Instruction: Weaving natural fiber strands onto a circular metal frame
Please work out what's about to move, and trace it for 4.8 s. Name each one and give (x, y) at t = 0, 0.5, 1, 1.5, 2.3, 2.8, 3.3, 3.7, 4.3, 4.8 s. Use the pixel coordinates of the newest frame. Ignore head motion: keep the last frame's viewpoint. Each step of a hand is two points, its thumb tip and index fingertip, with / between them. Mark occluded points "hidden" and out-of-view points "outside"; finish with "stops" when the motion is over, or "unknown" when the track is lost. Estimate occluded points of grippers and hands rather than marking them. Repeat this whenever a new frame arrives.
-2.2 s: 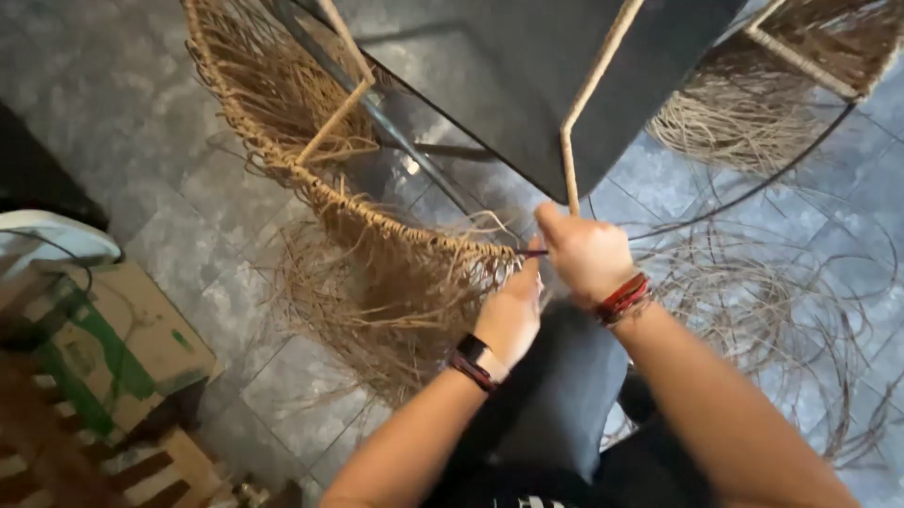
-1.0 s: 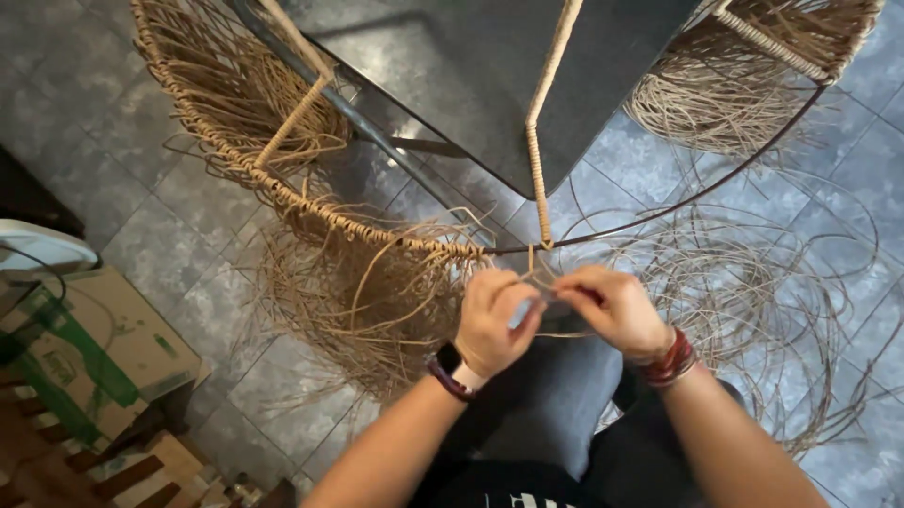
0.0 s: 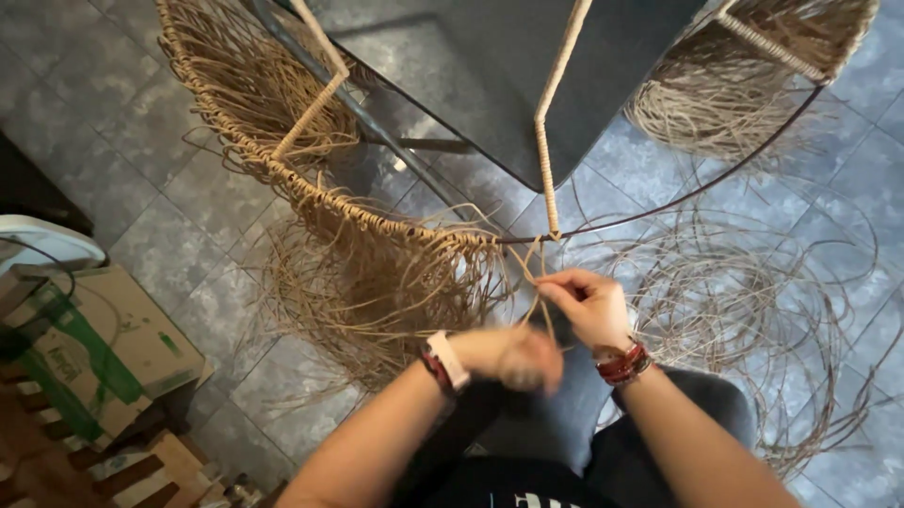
long tan fiber strand: (538, 294) (522, 286) (518, 288) (505, 286) (491, 277) (505, 248) (501, 248) (499, 276) (501, 278) hidden
left hand: (553, 373)/(559, 381) (538, 389)/(525, 413) (530, 308)/(529, 332) (511, 330)/(505, 338) (489, 276)/(479, 281) (485, 181)/(480, 211) (477, 170)/(468, 196) (478, 288)/(484, 291) (496, 306)/(492, 310) (807, 374)/(818, 378)
right hand: (536, 285)/(536, 280) (530, 280)/(529, 281) (527, 284)/(519, 285) (513, 283)/(509, 282) (500, 289)/(496, 287) (531, 301)/(527, 307) (527, 304)/(519, 317) (496, 332)/(493, 357) (630, 331)/(615, 325) (768, 375)/(757, 369)

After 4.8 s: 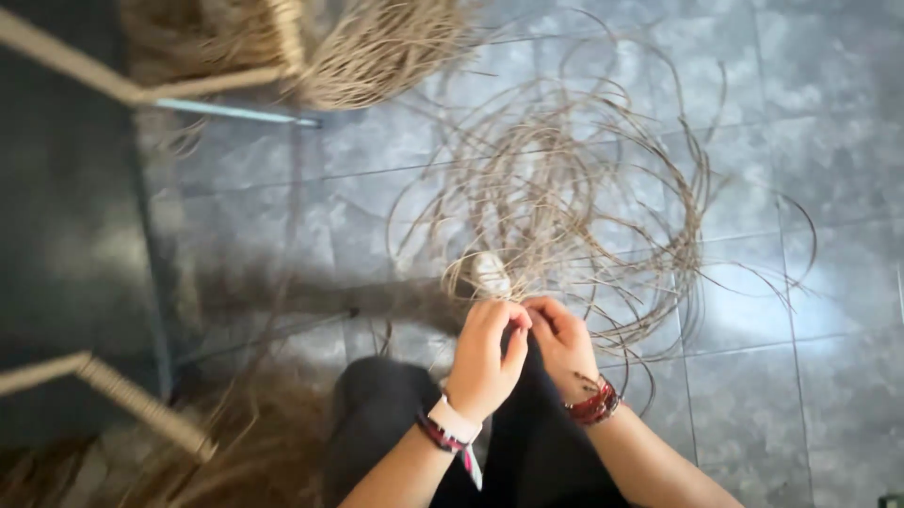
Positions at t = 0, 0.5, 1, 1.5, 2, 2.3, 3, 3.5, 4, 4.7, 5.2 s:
long tan fiber strand: hidden hidden (583, 220) (637, 364) (704, 439) (719, 485) (725, 460) (747, 466) (635, 431) outside (615, 487)
left hand: (517, 330)/(524, 328) (545, 245)/(548, 248) (566, 226)/(573, 267) (630, 298)/(648, 329) (654, 322)/(681, 336) (743, 480)/(729, 497) (691, 498)/(734, 439) outside (547, 316)/(579, 319) outside (495, 470)/(549, 481)
right hand: (528, 313)/(518, 315) (539, 238)/(554, 243) (581, 240)/(589, 262) (703, 390)/(662, 391) (722, 460)/(739, 501) (708, 393)/(662, 388) (786, 423)/(740, 457) (740, 374)/(683, 394) (721, 463)/(684, 481) (651, 472)/(622, 498) (694, 485)/(670, 500)

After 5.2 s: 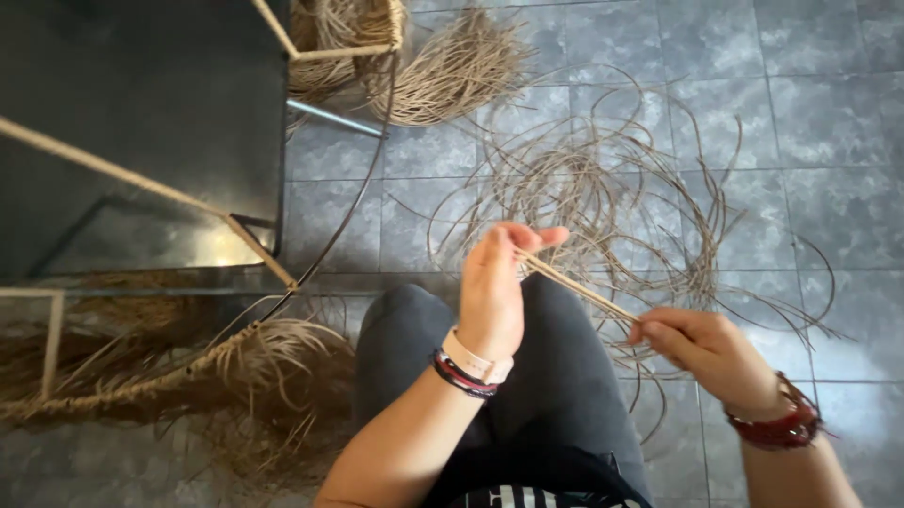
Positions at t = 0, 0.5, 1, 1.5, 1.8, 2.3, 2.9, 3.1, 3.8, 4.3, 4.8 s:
long tan fiber strand: (582, 292) (543, 362) (321, 460) (308, 495) (354, 377) (363, 378) (370, 367) (350, 363) (309, 318) (335, 308) (317, 307)
left hand: (499, 229)/(533, 245) (563, 382)/(547, 337) (445, 426)/(422, 381) (405, 417)/(392, 404) (319, 419)/(305, 417) (336, 412)/(328, 403) (329, 407)/(331, 413) (310, 408)/(317, 416) (307, 322)/(321, 309) (371, 336)/(371, 314) (286, 303)/(309, 309)
right hand: (648, 325)/(631, 346) (560, 361)/(574, 373) (447, 395)/(458, 401) (394, 404)/(421, 400) (419, 342)/(435, 342) (416, 347)/(433, 349) (411, 347)/(422, 337) (391, 342)/(404, 332) (292, 287)/(298, 285) (332, 334)/(320, 338) (338, 311)/(348, 300)

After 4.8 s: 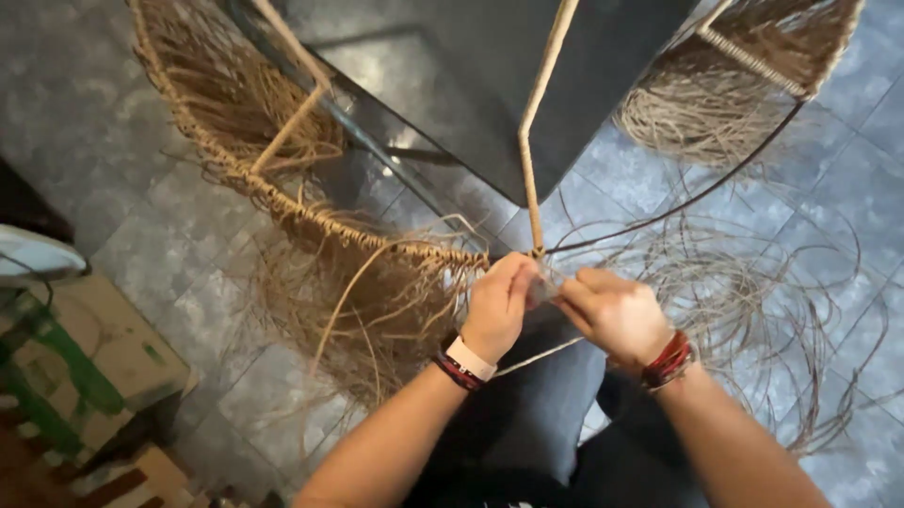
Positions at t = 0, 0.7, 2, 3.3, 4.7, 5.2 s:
long tan fiber strand: (545, 286) (537, 285) (524, 302) (506, 303) (500, 254) (496, 281)
left hand: (532, 266)/(538, 283) (542, 317)/(538, 306) (532, 404)/(506, 422) (506, 358)/(497, 360) (478, 195)/(476, 203) (482, 319)/(498, 326)
right hand: (557, 303)/(570, 299) (542, 290)/(531, 301) (536, 282)/(528, 286) (519, 285)/(510, 289) (519, 307)/(518, 313) (507, 329)/(503, 343)

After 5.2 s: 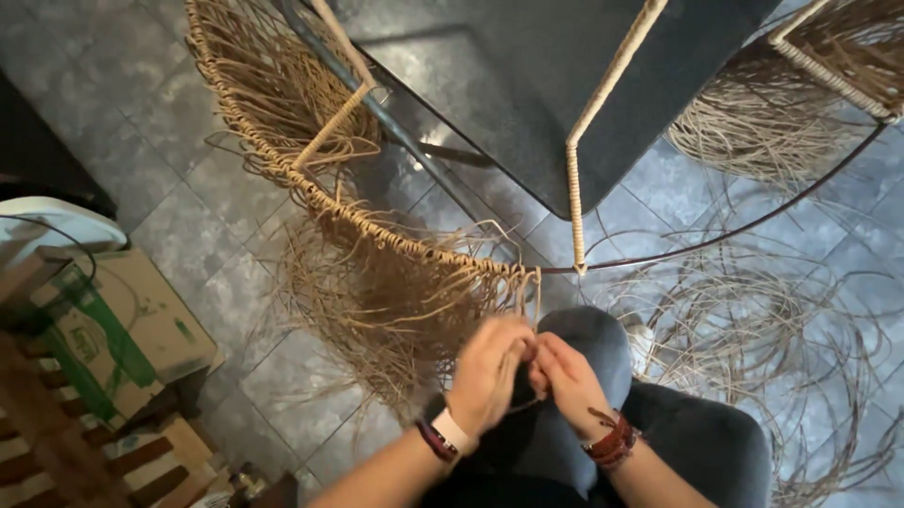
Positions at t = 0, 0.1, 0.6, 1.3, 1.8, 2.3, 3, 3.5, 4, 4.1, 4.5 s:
long tan fiber strand: (530, 299) (532, 304) (523, 278) hidden hidden hidden hidden hidden hidden hidden hidden
long tan fiber strand: hidden hidden hidden hidden hidden (716, 368) (829, 463) outside outside outside outside
left hand: (516, 342)/(531, 348) (526, 340)/(541, 360) (517, 322)/(529, 290) (748, 411)/(765, 418) (793, 382)/(799, 380) (746, 361)/(750, 364) (841, 432)/(846, 450) outside outside outside outside
right hand: (537, 348)/(531, 362) (539, 366)/(533, 369) (534, 268)/(535, 263) (724, 393)/(737, 369) (745, 404)/(736, 398) (717, 370)/(714, 366) outside outside outside outside outside

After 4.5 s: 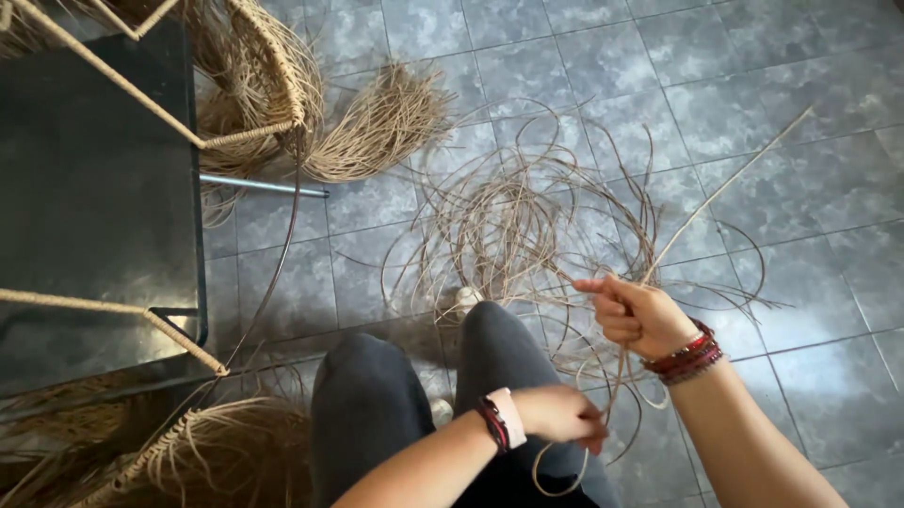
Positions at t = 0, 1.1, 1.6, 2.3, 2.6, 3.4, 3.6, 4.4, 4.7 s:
long tan fiber strand: (623, 360) (568, 364) (536, 309) (477, 333) (461, 356) (424, 367) (430, 364) (429, 397) (334, 403)
left hand: (604, 430)/(595, 450) (510, 278)/(527, 270) (506, 325)/(528, 299) (420, 306)/(436, 285) (390, 292)/(408, 304) (404, 354)/(423, 337) (417, 372)/(439, 355) (395, 419)/(393, 425) (309, 458)/(273, 465)
right hand: (608, 274)/(577, 287) (582, 383)/(581, 418) (530, 311)/(530, 353) (490, 344)/(497, 374) (498, 361)/(484, 378) (426, 388)/(437, 420) (435, 384)/(437, 413) (464, 390)/(467, 392) (471, 366)/(480, 370)

